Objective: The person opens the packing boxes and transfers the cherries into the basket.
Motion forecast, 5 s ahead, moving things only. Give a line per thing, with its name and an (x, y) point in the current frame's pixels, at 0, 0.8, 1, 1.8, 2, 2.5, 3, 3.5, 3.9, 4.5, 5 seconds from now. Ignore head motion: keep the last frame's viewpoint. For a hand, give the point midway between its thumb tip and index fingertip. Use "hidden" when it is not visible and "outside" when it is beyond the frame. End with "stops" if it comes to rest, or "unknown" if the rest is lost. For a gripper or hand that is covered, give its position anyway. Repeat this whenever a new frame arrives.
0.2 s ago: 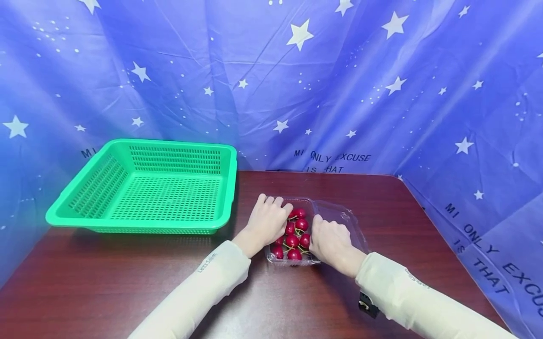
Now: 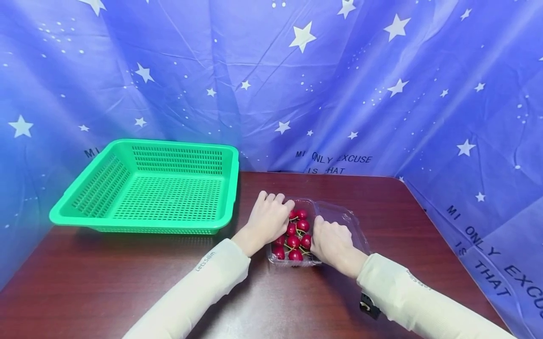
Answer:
red cherry: hidden hidden hidden (203, 158) (193, 160) (169, 164) (165, 174) hidden hidden hidden (161, 212)
left hand: (294, 212) (280, 188) (273, 181) (210, 153) (199, 156) (172, 167) (168, 179) (167, 189) stops

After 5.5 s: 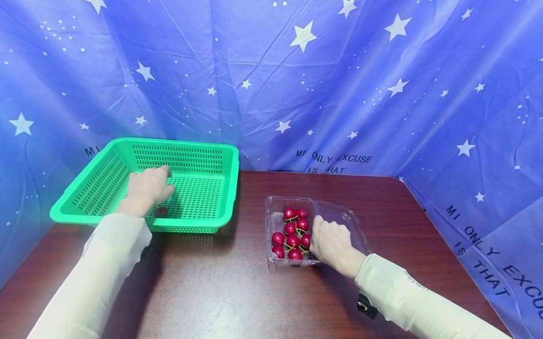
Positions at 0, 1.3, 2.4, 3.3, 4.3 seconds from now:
left hand: (176, 180) (237, 167) (291, 203) (297, 216) (296, 219)

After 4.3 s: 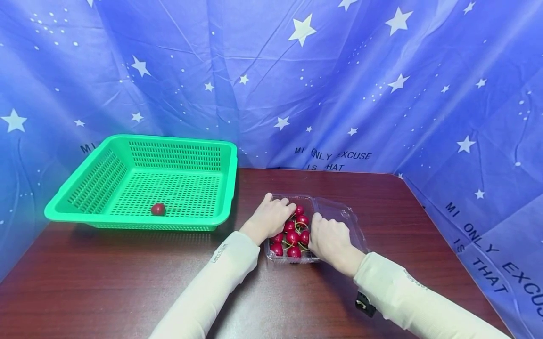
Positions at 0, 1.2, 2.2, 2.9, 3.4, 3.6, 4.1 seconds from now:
red cherry: (291, 214) (291, 214) hidden hidden (276, 190) (266, 184) (243, 168)
left hand: (295, 217) (294, 216) (294, 209) (293, 202) (281, 189) (274, 181) (248, 169)

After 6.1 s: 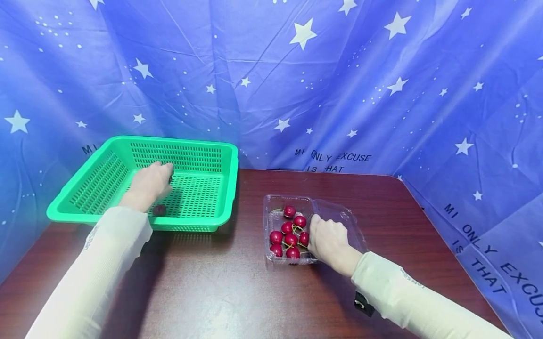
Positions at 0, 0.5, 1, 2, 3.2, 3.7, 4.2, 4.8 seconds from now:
red cherry: (171, 178) (169, 185) (169, 186) hidden (169, 197) stops
left hand: (174, 180) (173, 186) (172, 188) (173, 193) (184, 172) (211, 169) (238, 167) (266, 175)

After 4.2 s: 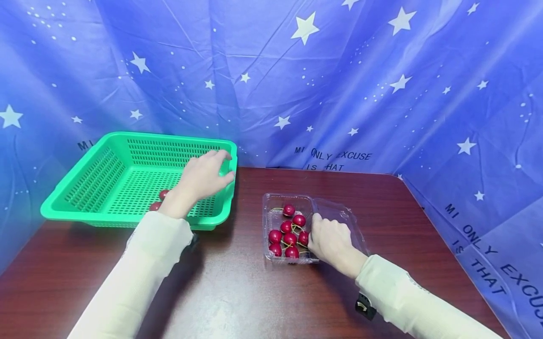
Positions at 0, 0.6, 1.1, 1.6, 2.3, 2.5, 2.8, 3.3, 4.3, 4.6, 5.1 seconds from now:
left hand: (238, 166) (266, 174) (290, 196) (297, 204) (295, 215) (294, 217) (294, 218) (296, 219) (295, 220) (295, 220) (295, 214)

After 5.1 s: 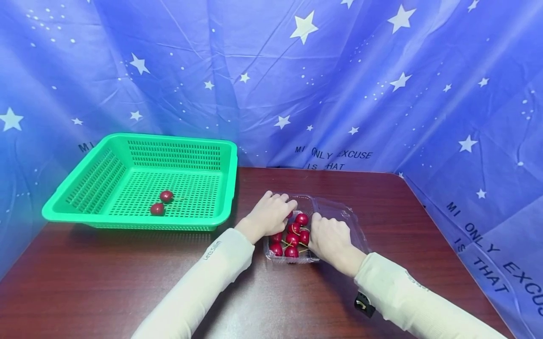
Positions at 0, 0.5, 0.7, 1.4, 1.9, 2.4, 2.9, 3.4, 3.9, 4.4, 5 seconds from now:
red cherry: (289, 214) (289, 203) (286, 203) (279, 191) (273, 187) (261, 177) (234, 169) (210, 165) (190, 172) (178, 178) (172, 184)
left hand: (295, 214) (296, 205) (294, 204) (287, 193) (282, 189) (270, 179) (245, 172) (220, 170) (195, 173) (182, 180) (178, 184)

